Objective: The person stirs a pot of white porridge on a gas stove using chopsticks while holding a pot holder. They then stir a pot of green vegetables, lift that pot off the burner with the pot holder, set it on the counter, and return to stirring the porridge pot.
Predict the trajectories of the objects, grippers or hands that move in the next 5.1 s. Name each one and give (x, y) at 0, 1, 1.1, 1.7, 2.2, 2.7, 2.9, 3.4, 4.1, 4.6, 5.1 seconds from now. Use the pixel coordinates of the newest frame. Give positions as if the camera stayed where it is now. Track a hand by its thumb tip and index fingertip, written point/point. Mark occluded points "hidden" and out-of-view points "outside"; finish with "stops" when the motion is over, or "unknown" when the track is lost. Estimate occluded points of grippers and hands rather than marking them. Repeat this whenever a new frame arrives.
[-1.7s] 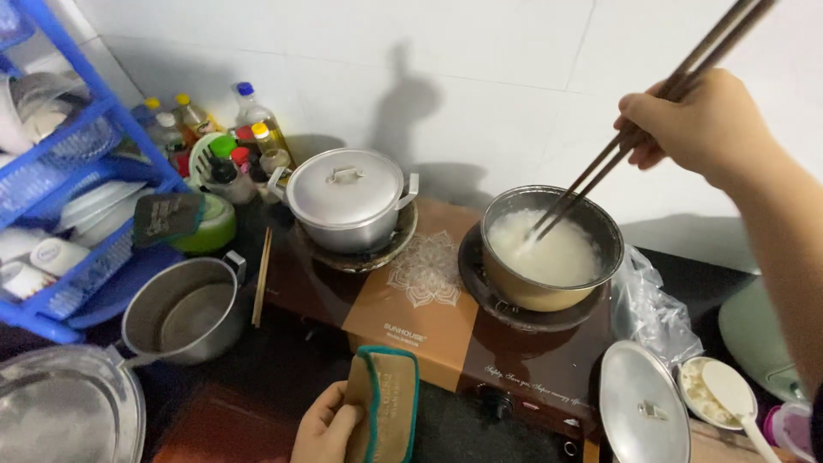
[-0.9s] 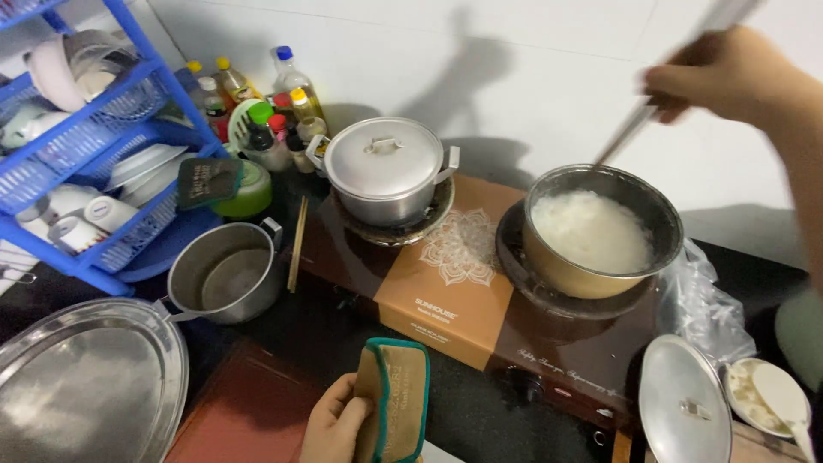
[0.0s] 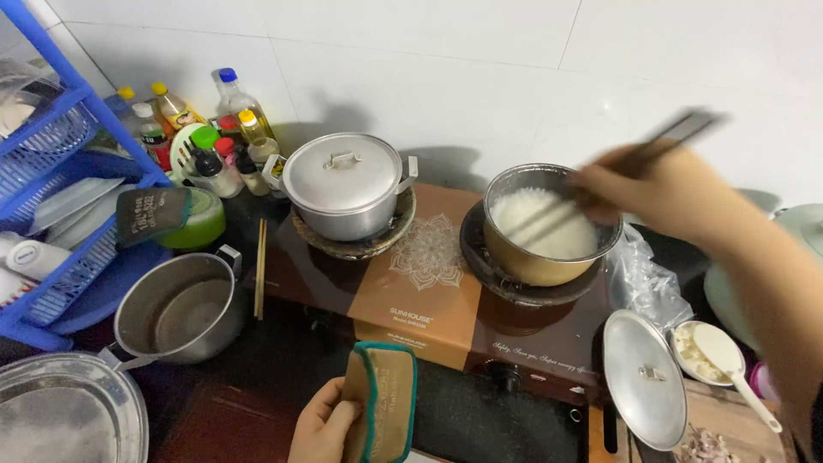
long dark chopsticks: (611, 180) (634, 345) (620, 346) (628, 358) outside outside outside outside (678, 440) (587, 366) (585, 370)
tan pot holder with teal trim: (382, 401) (386, 406) (387, 407) (429, 404) (700, 389) (626, 346) (650, 355) (558, 207) (560, 205) (506, 318) (482, 384)
flat rimmed metal lid: (644, 378) (644, 378) (644, 378) (644, 378) (690, 385) (665, 387) (696, 402) (557, 218) (547, 214) (528, 214) (528, 214)
left hand: (355, 401)/(366, 383) (361, 400)/(373, 384) (362, 402)/(375, 388) (405, 396)/(419, 380) (669, 395)/(672, 372) (653, 388)/(657, 378) (656, 400)/(661, 392) (555, 207)/(535, 205) (558, 197)/(536, 196) (500, 302)/(490, 301) (471, 366)/(466, 354)
right hand: (581, 173)/(579, 181) (627, 348)/(627, 330) (618, 352)/(617, 329) (619, 362)/(622, 338) outside outside outside outside outside (554, 393)/(562, 377) (559, 401)/(564, 371)

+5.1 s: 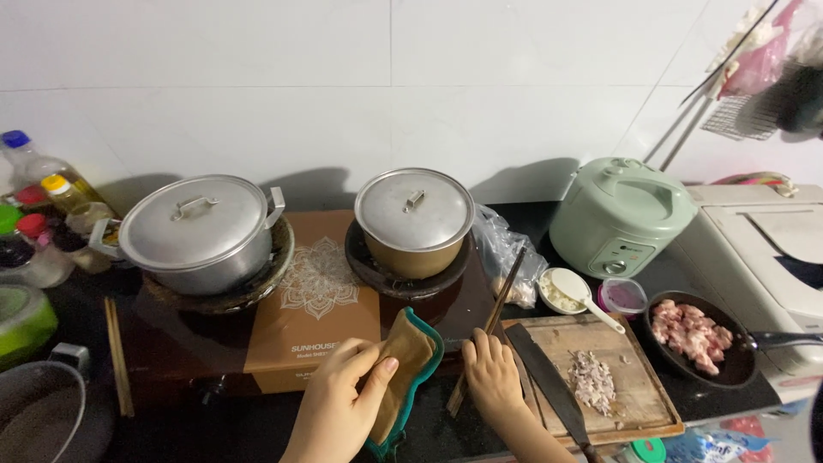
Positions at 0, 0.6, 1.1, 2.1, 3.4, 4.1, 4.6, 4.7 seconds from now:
long dark chopsticks: (487, 331) (480, 328) (446, 332) (446, 332) (446, 332) hidden hidden hidden
tan pot holder with teal trim: (405, 373) (371, 398) (177, 389) (216, 183) outside outside outside outside
domed aluminium lid: (193, 221) (193, 221) (193, 221) (261, 224) (6, 196) outside outside outside
light bamboo chopsticks: (118, 356) (118, 356) (118, 356) hidden (194, 229) (234, 215) (203, 241) (220, 230)
left hand: (391, 360)/(384, 351) (352, 385)/(349, 377) (148, 397)/(147, 392) (207, 188)/(201, 193) outside outside outside outside
right hand: (476, 366)/(472, 339) (492, 368)/(465, 328) (517, 348)/(502, 315) (89, 429)/(71, 405) (146, 219)/(156, 224) (175, 207)/(189, 211) (173, 226)/(183, 227) (185, 209)/(197, 211)

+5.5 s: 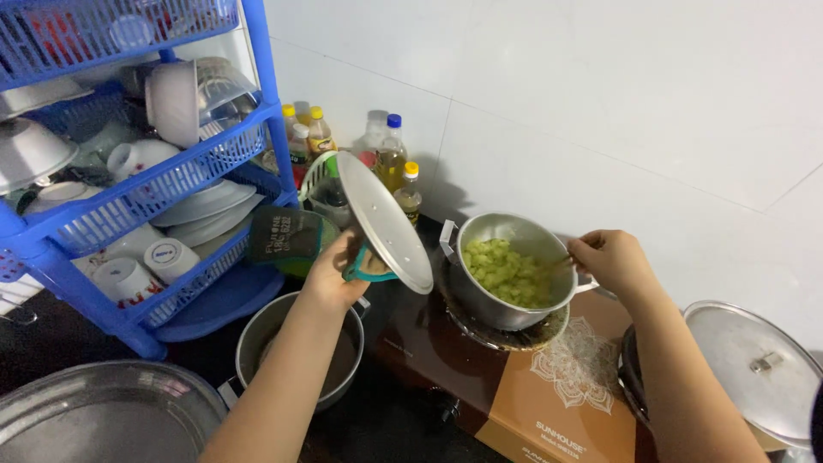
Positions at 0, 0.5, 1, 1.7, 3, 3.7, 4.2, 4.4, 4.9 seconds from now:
tan pot holder with teal trim: (370, 264) (374, 264) (369, 264) (364, 263) (363, 266) (366, 265) (362, 270) (362, 269) (354, 276)
light bamboo chopsticks: (566, 261) (575, 261) (560, 240) (519, 264) (512, 246) (529, 280) (537, 229) (550, 263) (530, 193)
right hand: (569, 246)/(567, 254) (580, 240)/(576, 250) (568, 229)/(570, 235) (543, 262)/(536, 263) (524, 236)/(518, 242) (547, 269)/(543, 273) (539, 224)/(533, 229) (558, 256)/(558, 269) (542, 164)/(548, 169)

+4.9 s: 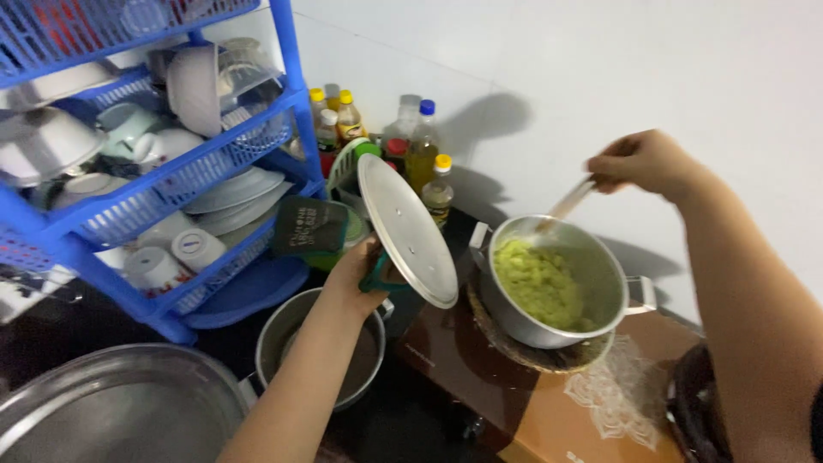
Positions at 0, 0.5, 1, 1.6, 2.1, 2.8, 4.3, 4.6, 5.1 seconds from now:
tan pot holder with teal trim: (381, 274) (383, 278) (386, 278) (377, 279) (380, 279) (381, 278) (393, 284) (400, 282) (402, 284)
domed aluminium lid: (408, 230) (414, 232) (418, 236) (407, 235) (414, 236) (417, 233) (428, 239) (438, 237) (441, 241)
light bamboo chopsticks: (575, 197) (634, 258) (552, 243) (533, 217) (565, 223) (541, 245) (600, 281) (590, 295) (590, 285)
left hand: (374, 231)/(395, 228) (381, 236)/(397, 238) (387, 235)/(405, 230) (378, 234)/(398, 237) (384, 235)/(404, 236) (384, 233)/(403, 233) (402, 237)/(424, 235) (409, 238)/(429, 235) (411, 238)/(432, 236)
right hand: (591, 167)/(598, 172) (648, 228)/(656, 248) (566, 212)/(572, 230) (531, 191)/(539, 202) (565, 193)/(573, 209) (553, 230)/(551, 242) (615, 273)/(604, 275) (595, 282)/(584, 285) (598, 288)/(597, 286)

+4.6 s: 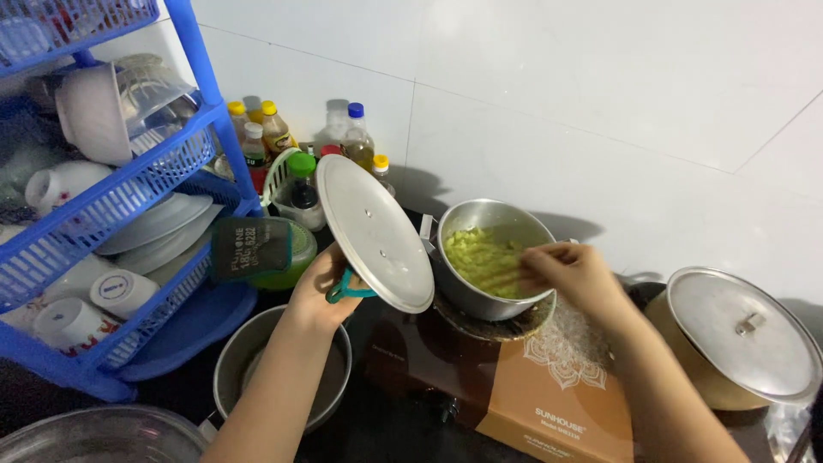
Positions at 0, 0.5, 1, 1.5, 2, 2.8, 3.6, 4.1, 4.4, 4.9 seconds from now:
tan pot holder with teal trim: (347, 284) (349, 286) (371, 278) (377, 281) (376, 283) (276, 304) (283, 328) (268, 321) (311, 329) (251, 355)
domed aluminium lid: (374, 233) (377, 235) (399, 224) (414, 230) (410, 227) (288, 338) (275, 359) (286, 358) stops
light bamboo chopsticks: (527, 266) (526, 256) (536, 303) (532, 313) (549, 301) (557, 284) (551, 310) (492, 315) (457, 319) (398, 325)
left hand: (349, 238)/(369, 232) (352, 238)/(372, 232) (375, 224)/(389, 216) (390, 228)/(401, 217) (387, 229)/(399, 224) (271, 312)/(262, 296) (287, 337)/(282, 327) (261, 316)/(253, 311) (295, 327)/(296, 317) (227, 350)/(235, 337)
right hand: (530, 253)/(521, 257) (533, 258)/(532, 257) (533, 338)/(532, 311) (542, 349)/(541, 321) (555, 343)/(558, 317) (630, 347)/(611, 333) (623, 366)/(603, 349) unknown

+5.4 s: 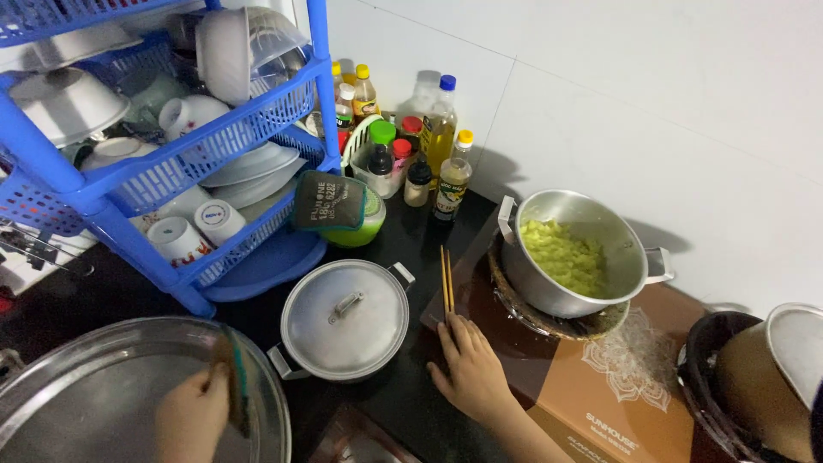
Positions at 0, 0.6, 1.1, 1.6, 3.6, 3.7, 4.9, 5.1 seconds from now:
tan pot holder with teal trim: (234, 379) (202, 370) (654, 373) (679, 280) hidden hidden hidden outside
domed aluminium lid: (345, 318) (345, 318) (345, 318) (345, 318) (574, 227) (596, 232) (598, 246) (592, 249)
light bamboo chopsticks: (447, 296) (463, 317) stops
aluminium pot of green vegetables: (575, 253) (575, 253) (575, 253) (580, 259) hidden hidden hidden outside
small grey two-handled pot: (346, 332) (346, 332) (346, 332) (349, 336) (561, 271) (578, 275) (575, 286) (574, 291)
left hand: (223, 366)/(223, 378) (185, 355)/(185, 363) (384, 358)/(367, 326) (272, 366)/(272, 384) (506, 206)/(509, 219) (523, 212)/(524, 226) (521, 210)/(509, 223) (471, 197)/(467, 200)
right hand: (433, 366)/(443, 322) (497, 402)/(496, 379) (675, 405)/(678, 389) (720, 263)/(689, 275) unknown

